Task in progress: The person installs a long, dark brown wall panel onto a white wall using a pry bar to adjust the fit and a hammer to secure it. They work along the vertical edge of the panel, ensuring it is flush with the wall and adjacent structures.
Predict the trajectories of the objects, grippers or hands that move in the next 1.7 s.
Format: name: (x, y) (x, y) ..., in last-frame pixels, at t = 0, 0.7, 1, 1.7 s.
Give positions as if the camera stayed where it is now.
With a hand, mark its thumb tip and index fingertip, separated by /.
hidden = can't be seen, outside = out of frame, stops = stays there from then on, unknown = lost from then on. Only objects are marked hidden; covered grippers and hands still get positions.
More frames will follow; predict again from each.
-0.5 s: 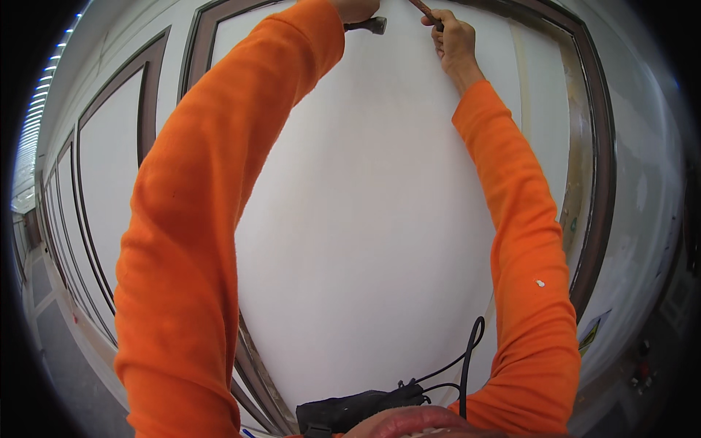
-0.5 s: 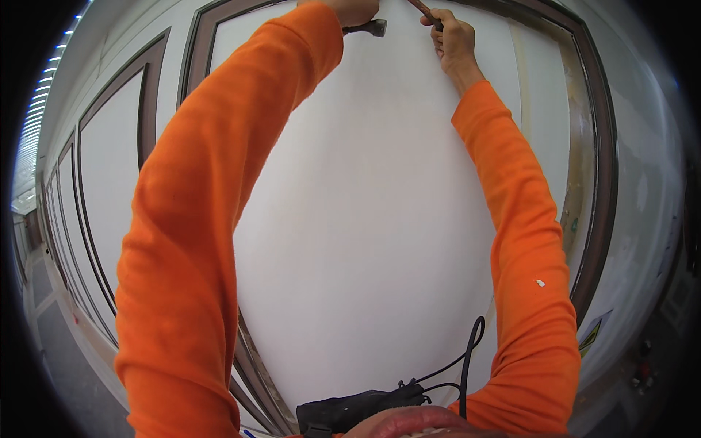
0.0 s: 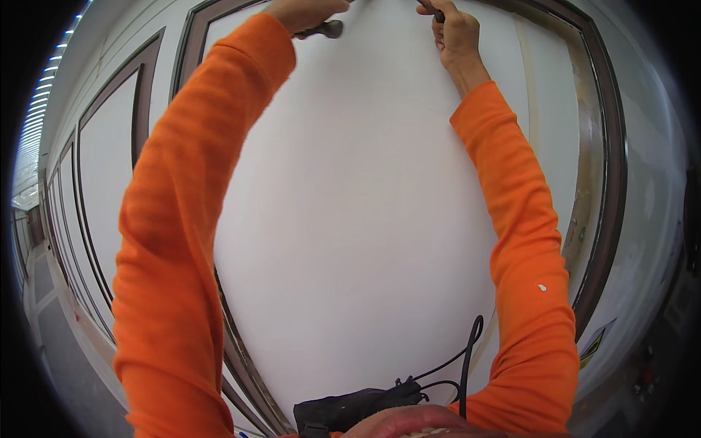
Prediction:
claw hammer with wooden handle: (322, 24) (319, 16) (330, 11) (404, 20)
thin brown pry bar: (430, 8) outside outside outside
left hand: (345, 2)/(333, 18) (334, 3)/(325, 9) outside outside/(385, 5)
right hand: outside/(423, 12) outside/(408, 0) (405, 1)/(409, 16) outside/(407, 16)

